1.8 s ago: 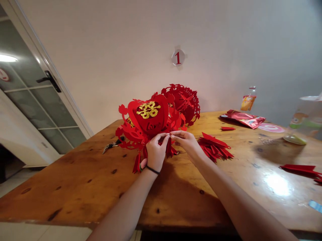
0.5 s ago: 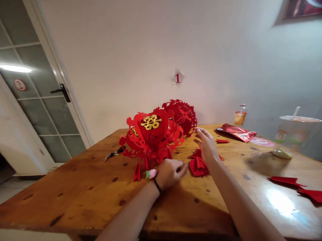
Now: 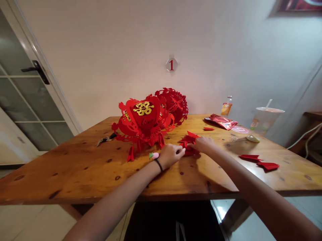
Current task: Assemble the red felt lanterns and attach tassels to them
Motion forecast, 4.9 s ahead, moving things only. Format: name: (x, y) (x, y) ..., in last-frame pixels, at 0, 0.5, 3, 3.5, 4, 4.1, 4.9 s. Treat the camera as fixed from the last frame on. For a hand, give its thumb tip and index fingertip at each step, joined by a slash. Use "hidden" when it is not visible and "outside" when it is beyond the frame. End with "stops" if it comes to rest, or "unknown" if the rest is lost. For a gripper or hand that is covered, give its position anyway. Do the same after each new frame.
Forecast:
small red felt tassel: hidden hidden (182, 137) (182, 137) (180, 135) (177, 133) (179, 140)
left hand: (184, 149)/(180, 157) (187, 140)/(187, 144) (182, 140)/(181, 138) (183, 139)/(181, 137) (180, 137)/(178, 134) (179, 136)/(177, 133) (184, 140)/(184, 141)

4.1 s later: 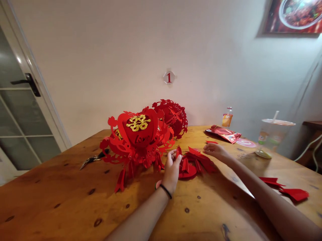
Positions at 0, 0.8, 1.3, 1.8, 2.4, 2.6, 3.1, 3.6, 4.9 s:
small red felt tassel: (179, 152) (182, 160) (179, 158) (180, 158) (184, 159) (185, 160) stops
left hand: (181, 156)/(178, 152) (188, 161)/(188, 162) (185, 158)/(184, 159) (187, 155)/(186, 159) (191, 159)/(190, 162) (193, 159)/(192, 162) (195, 160)/(194, 162) (195, 160)/(194, 163) (196, 174)/(192, 176)
right hand: (203, 152)/(205, 151) (190, 161)/(195, 158) (188, 159)/(195, 157) (189, 156)/(190, 156) (190, 156)/(190, 158) (190, 156)/(190, 158) (190, 157)/(190, 158) (191, 154)/(191, 157) (192, 163)/(194, 167)

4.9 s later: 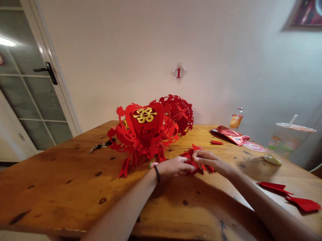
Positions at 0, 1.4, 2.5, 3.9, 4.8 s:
red heart-panel felt lantern: (145, 129) (145, 129) (145, 129) (142, 125) (138, 132)
small red felt tassel: (187, 157) (188, 155) (184, 155) (123, 152) (136, 174)
left hand: (198, 169)/(193, 170) (193, 161)/(193, 167) (190, 156)/(181, 162) (148, 130)/(148, 120) (131, 159)/(126, 166)
right hand: (194, 158)/(196, 162) (194, 157)/(196, 160) (194, 157)/(192, 157) (196, 147)/(195, 148) (165, 126)/(167, 128)

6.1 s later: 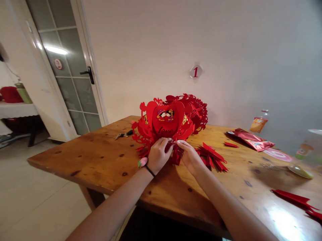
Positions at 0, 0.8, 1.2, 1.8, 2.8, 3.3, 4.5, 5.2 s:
small red felt tassel: (170, 145) (175, 136) (175, 151) (177, 157) (174, 162) stops
left hand: (171, 145)/(172, 141) (170, 143)/(170, 140) (173, 145)/(173, 141) (175, 147)/(174, 142) (173, 145)/(171, 147) (172, 146)/(169, 147) (173, 148)/(170, 148) (171, 146)/(173, 142)

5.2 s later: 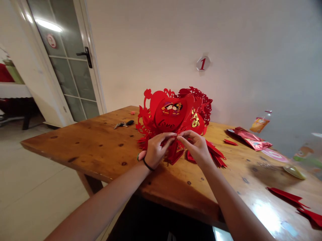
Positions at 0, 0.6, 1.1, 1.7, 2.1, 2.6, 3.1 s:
left hand: (174, 140)/(176, 136) (173, 140)/(175, 137) (173, 139)/(174, 139) (173, 138)/(174, 140) (173, 139)/(174, 140) (172, 138)/(173, 138) (167, 137)/(167, 137)
right hand: (179, 138)/(178, 137) (178, 137)/(178, 138) (178, 137)/(178, 138) (178, 138)/(178, 138) (177, 137)/(178, 139) (181, 135)/(179, 137) (206, 131)/(208, 131)

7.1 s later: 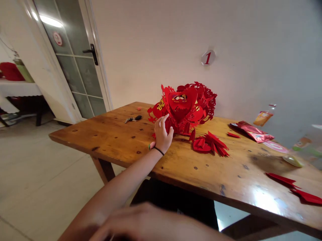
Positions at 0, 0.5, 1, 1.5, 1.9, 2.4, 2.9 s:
pile of red felt tassels: (211, 144) (204, 141) (216, 145) (219, 142) (219, 143) (216, 147) (215, 147)
long red felt tassel: hidden hidden hidden hidden hidden (219, 140) (220, 126)
left hand: (170, 127)/(168, 115) (182, 138)/(187, 136) (183, 147)/(189, 148) (183, 146)/(188, 149) (182, 146)/(187, 149) (183, 146)/(187, 149) (186, 145)/(191, 142)

